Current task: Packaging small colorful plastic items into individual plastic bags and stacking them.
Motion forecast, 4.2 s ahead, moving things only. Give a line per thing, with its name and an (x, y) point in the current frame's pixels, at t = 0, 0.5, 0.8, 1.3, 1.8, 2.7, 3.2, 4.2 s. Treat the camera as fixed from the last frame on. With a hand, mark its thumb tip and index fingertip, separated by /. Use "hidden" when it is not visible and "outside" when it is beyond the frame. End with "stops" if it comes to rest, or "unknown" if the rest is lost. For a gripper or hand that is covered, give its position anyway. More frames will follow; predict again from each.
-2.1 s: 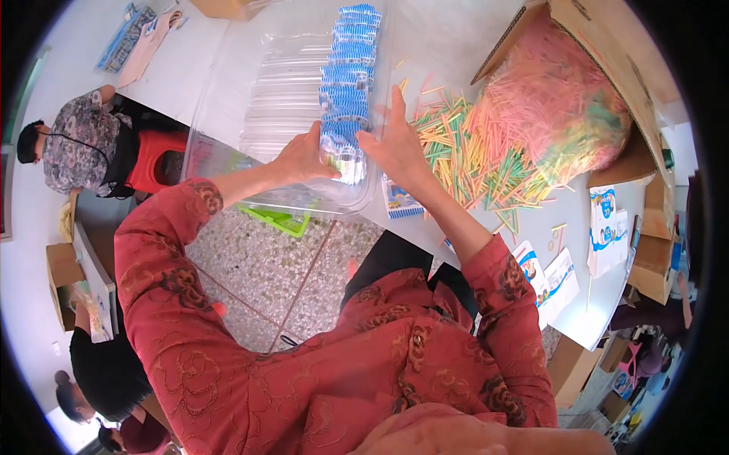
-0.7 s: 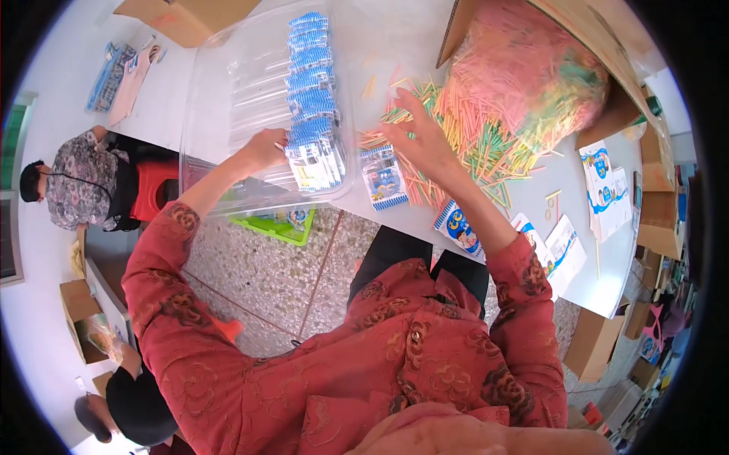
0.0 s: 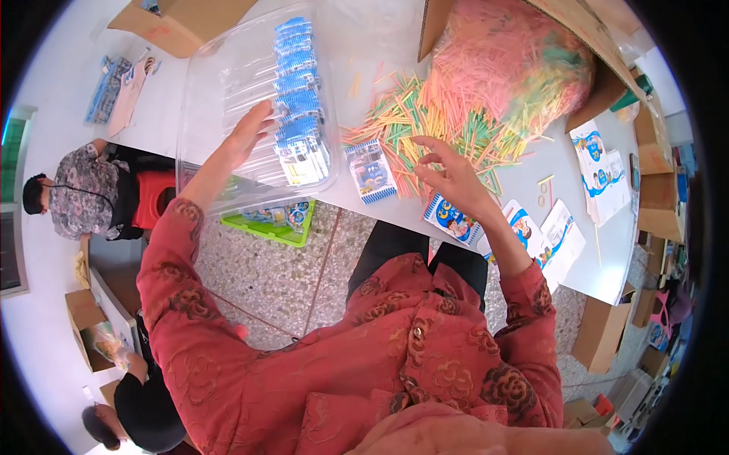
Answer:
bunch of empty blue-and-white bags: (370, 171) (370, 171) (370, 171) (372, 161) (386, 176) (379, 175) (381, 179) (433, 195)
stack of white-backed empty bags: (370, 173) (370, 173) (370, 173) (372, 163) (385, 178) (379, 179) (387, 196) (381, 175)
left hand: (264, 100)/(268, 103) (374, 190)/(378, 177) (427, 218)/(432, 197) (380, 174)/(351, 149) (385, 193)/(377, 155) (381, 177)/(357, 151) (390, 177)/(395, 173) (432, 204)/(431, 189)
right hand: (419, 170)/(417, 140) (470, 198)/(476, 176) (456, 221)/(468, 196) (458, 220)/(468, 197) (396, 172)/(392, 147) (395, 157)/(394, 151) (400, 166)/(397, 157) (461, 204)/(470, 186)

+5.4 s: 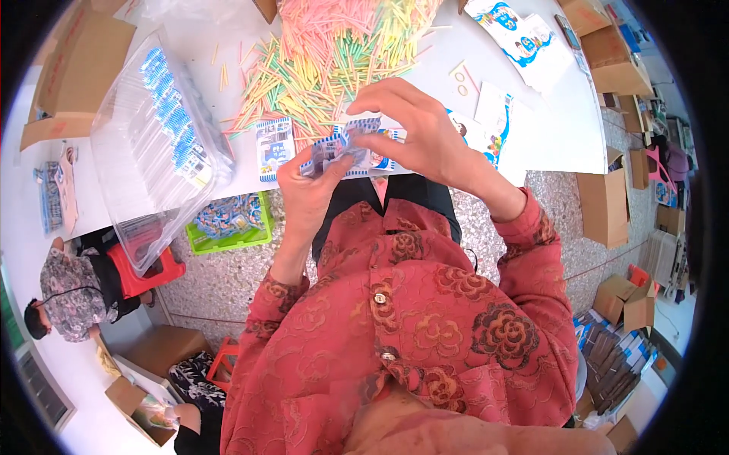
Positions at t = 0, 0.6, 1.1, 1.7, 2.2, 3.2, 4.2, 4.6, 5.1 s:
bunch of empty blue-and-white bags: (338, 148) (334, 153) (364, 162) (310, 150) (290, 147) (254, 65) outside outside outside
left hand: (346, 159)/(344, 149) (347, 161)/(341, 153) (376, 175)/(369, 162) (322, 161)/(313, 152) (301, 157)/(288, 145) (264, 67)/(250, 62) outside outside outside
right hand: (366, 134)/(359, 113) (383, 154)/(373, 139) (392, 158)/(386, 145) (353, 65)/(353, 58) (406, 74)/(393, 65) (459, 18)/(477, 3) outside outside outside

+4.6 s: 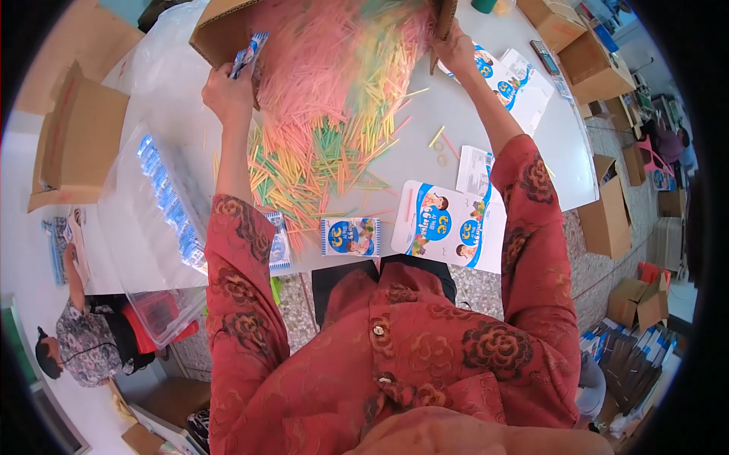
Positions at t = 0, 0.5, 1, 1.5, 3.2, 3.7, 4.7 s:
bunch of empty blue-and-white bags: (247, 55) (251, 53) (249, 50) (245, 45) hidden (239, 178) (282, 222)
cardboard box of colorful straws: (330, 40) (332, 40) (329, 39) (325, 40) (322, 66) (309, 102) (309, 102)
left hand: (246, 66)/(233, 66) (249, 64)/(238, 64) (245, 60)/(236, 61) (242, 54)/(236, 54) (220, 59)/(210, 57) (248, 182)/(236, 170) (288, 230)/(278, 215)
right hand: (431, 32)/(441, 22) (426, 36)/(439, 15) (430, 35)/(440, 24) (432, 42)/(437, 29) (417, 54)/(430, 38) (367, 163)/(360, 151) (365, 189)/(369, 170)

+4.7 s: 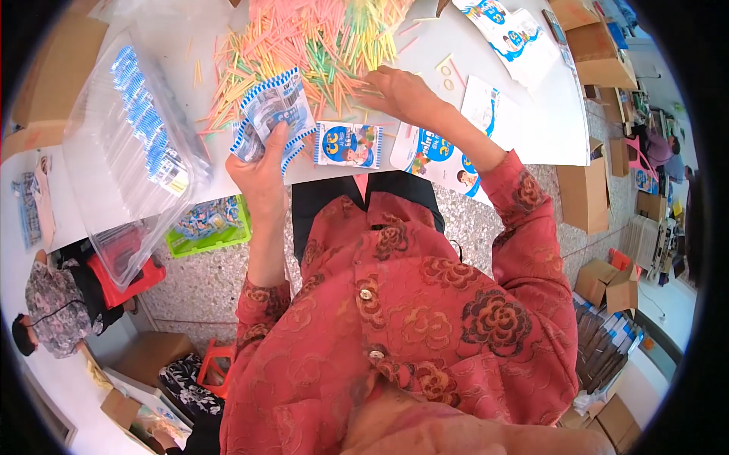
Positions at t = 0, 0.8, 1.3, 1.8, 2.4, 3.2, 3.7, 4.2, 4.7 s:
bunch of empty blue-and-white bags: (275, 116) (285, 122) (295, 128) (273, 126) (282, 129) (327, 122) (325, 118) (336, 115) (344, 116)
handful of green and yellow straws: hidden hidden hidden (348, 83) (348, 74) (406, 45) (397, 45) (403, 36) (395, 43)
left hand: (281, 125)/(270, 109) (291, 133)/(279, 118) (300, 136)/(288, 122) (279, 135)/(271, 121) (290, 138)/(280, 125) (335, 131)/(328, 125) (336, 125)/(328, 122) (345, 127)/(338, 114) (350, 126)/(345, 110)
right hand: (364, 101)/(370, 83) (379, 93)/(370, 85) (379, 100)/(370, 88) (343, 95)/(357, 72) (353, 82)/(355, 81) (398, 46)/(394, 51) (397, 42)/(375, 42) (386, 44)/(376, 46) (379, 55)/(368, 55)

